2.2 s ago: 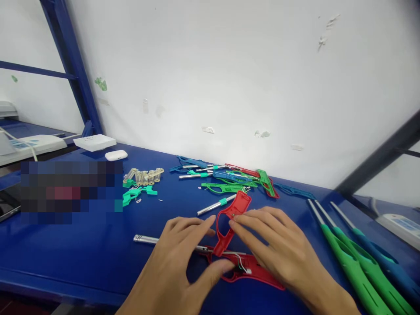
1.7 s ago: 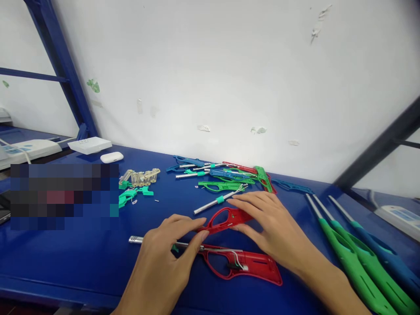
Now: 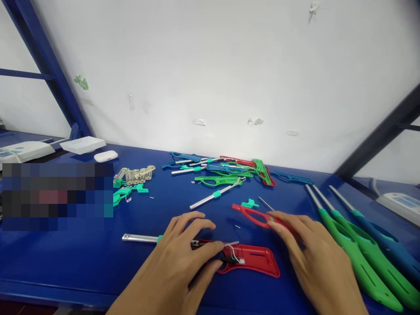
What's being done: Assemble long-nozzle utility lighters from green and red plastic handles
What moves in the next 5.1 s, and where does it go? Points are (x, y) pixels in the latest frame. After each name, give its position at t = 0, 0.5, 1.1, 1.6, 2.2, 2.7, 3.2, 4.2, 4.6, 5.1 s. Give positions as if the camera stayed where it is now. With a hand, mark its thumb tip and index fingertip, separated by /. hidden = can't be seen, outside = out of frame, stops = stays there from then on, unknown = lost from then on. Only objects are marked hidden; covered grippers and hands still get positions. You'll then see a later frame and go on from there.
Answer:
red handle cover half: (269, 222) (266, 226) (257, 229) stops
red handle base half: (245, 258) (245, 258) (241, 257) (236, 260) (233, 252) (232, 251) (234, 255) (226, 253) stops
metal nozzle tube with wired igniter: (159, 239) (160, 239) (153, 239) (145, 239) (164, 228) (170, 221) (164, 229) (169, 223) stops
teal plastic trigger: (249, 204) (249, 204) (252, 193) (215, 243) (205, 241) (206, 253) (213, 246) (213, 256) stops
left hand: (211, 255)/(228, 251) (211, 257)/(228, 252) (202, 245)/(220, 235) (204, 248)/(214, 243) (199, 245)/(207, 242) (204, 239)/(214, 240) (211, 242)/(217, 240) (204, 246)/(217, 243) (206, 246)/(218, 242) (205, 246)/(218, 238)
right hand: (276, 229)/(271, 217) (275, 219)/(271, 213) (257, 195)/(255, 195) (223, 248)/(220, 240) (237, 259)/(244, 268) (238, 261)/(244, 270) (231, 260)/(244, 270) (230, 254)/(231, 266) (229, 248)/(234, 263) (230, 247)/(236, 264)

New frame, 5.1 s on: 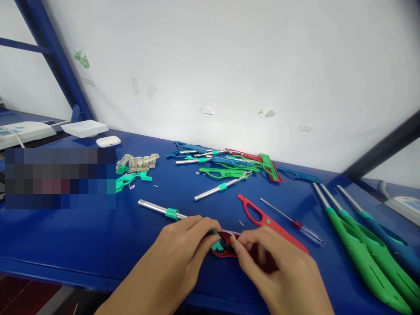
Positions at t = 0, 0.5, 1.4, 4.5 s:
red handle base half: (231, 243) (234, 247) (229, 244) (240, 244)
metal nozzle tube with wired igniter: (172, 214) (169, 217) (169, 216) (158, 226)
left hand: (210, 237)/(223, 230) (211, 235)/(224, 235) (211, 239)/(224, 235) (228, 227)/(226, 239)
right hand: (236, 240)/(240, 256) (244, 239)/(240, 249) (238, 244)/(236, 247) unknown

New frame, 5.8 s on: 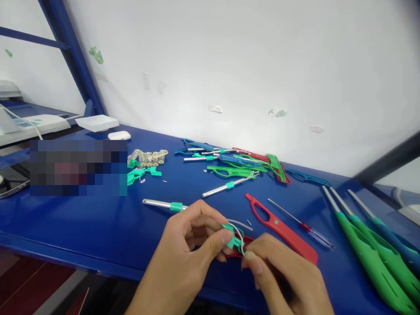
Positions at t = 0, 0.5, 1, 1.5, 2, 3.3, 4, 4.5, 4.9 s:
teal plastic trigger: (232, 238) (231, 243) (230, 246) (229, 246) (230, 245) (229, 252) (229, 256) (232, 248) (235, 246)
left hand: (240, 234)/(229, 232) (238, 239)/(224, 236) (238, 242)/(219, 237) (235, 240)/(218, 239) (240, 239)/(220, 239) (241, 250)/(219, 241) (241, 254)/(217, 248) (238, 233)/(228, 241) (241, 249)/(234, 241)
right hand: (245, 253)/(242, 273) (243, 261)/(243, 283) (242, 261)/(241, 284) (242, 258)/(238, 283) (244, 257)/(244, 284) (244, 262)/(245, 289) (243, 261)/(239, 293) (248, 256)/(246, 280) (253, 259)/(250, 281)

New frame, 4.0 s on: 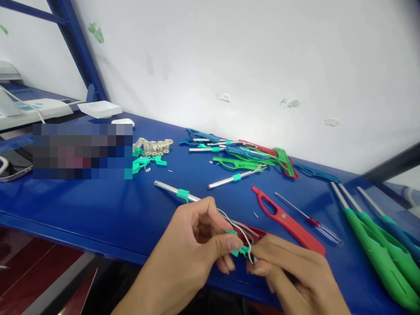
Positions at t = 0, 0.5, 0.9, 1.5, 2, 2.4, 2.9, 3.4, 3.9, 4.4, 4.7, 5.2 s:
teal plastic trigger: (239, 247) (242, 239) (246, 238) (246, 251) (246, 251) (244, 248) (245, 250) (242, 233) (241, 234) (236, 230) (235, 228) (234, 226)
left hand: (252, 245)/(227, 239) (249, 225)/(238, 232) (253, 241)/(244, 233) (260, 254)/(238, 245) (247, 249)/(237, 246) (251, 256)/(240, 246) (253, 257)/(237, 250) (236, 219)/(243, 232) (222, 215)/(238, 228) (219, 216)/(236, 223) (218, 216)/(233, 224) (216, 212)/(231, 217)
right hand: (252, 253)/(247, 282) (257, 248)/(255, 271) (263, 251)/(258, 272) (265, 254)/(266, 288) (264, 253)/(267, 287) (264, 257)/(264, 284) (268, 256)/(271, 292) (259, 251)/(248, 253) (260, 242)/(249, 240) (256, 237)/(248, 242) (259, 241)/(243, 235) (259, 247)/(238, 230)

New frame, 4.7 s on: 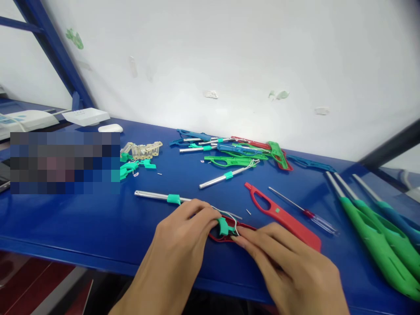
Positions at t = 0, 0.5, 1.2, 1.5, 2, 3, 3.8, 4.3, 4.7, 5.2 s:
red handle base half: (243, 231) (243, 229) (240, 235) (239, 235) (238, 237) (216, 232) (216, 232) (231, 235) stops
metal nozzle tube with wired igniter: (173, 199) (172, 198) (169, 198) (168, 201) (168, 202) (167, 200) (179, 214) (182, 215) (182, 216) (178, 219)
left hand: (208, 217)/(224, 223) (206, 213)/(221, 217) (207, 217)/(220, 216) (205, 220)/(218, 218) (199, 216)/(216, 221) (179, 204)/(199, 197) (178, 216)/(190, 213) (176, 218)/(188, 214) (176, 219)/(188, 215) (177, 217)/(190, 219)
right hand: (250, 239)/(236, 234) (251, 246)/(231, 229) (231, 231)/(226, 218) (228, 228)/(222, 217) (228, 233)/(221, 218) (234, 231)/(220, 224) (234, 234)/(220, 223) (234, 232)/(220, 209) (235, 231)/(225, 199) (233, 231)/(222, 207)

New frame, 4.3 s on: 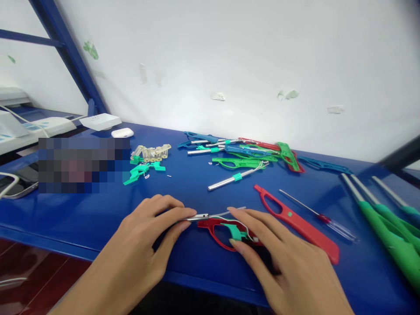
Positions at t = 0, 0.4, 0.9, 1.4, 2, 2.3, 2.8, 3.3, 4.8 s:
red handle base half: (241, 239) (243, 236) (243, 236) (242, 236) (242, 236) (242, 236) (244, 236) (254, 248) (252, 250)
metal nozzle tube with wired igniter: (192, 217) (192, 218) (188, 221) (172, 214) (173, 213) (176, 214) (154, 212) (145, 236) (147, 237)
teal plastic trigger: (236, 232) (236, 232) (235, 230) (234, 229) (235, 229) (235, 229) (238, 229) (235, 243) (236, 247)
left hand: (186, 220)/(198, 216) (186, 221)/(198, 217) (187, 219)/(200, 221) (180, 218)/(203, 219) (177, 213)/(203, 216) (178, 215)/(203, 214) (200, 215)/(218, 219) (212, 229)/(226, 237) (208, 233)/(224, 244)
right hand: (244, 235)/(230, 212) (245, 234)/(235, 202) (243, 235)/(232, 210) (242, 232)/(230, 215) (241, 234)/(227, 220) (242, 235)/(227, 222) (244, 233)/(231, 221) (240, 247)/(235, 230) (250, 240)/(243, 231)

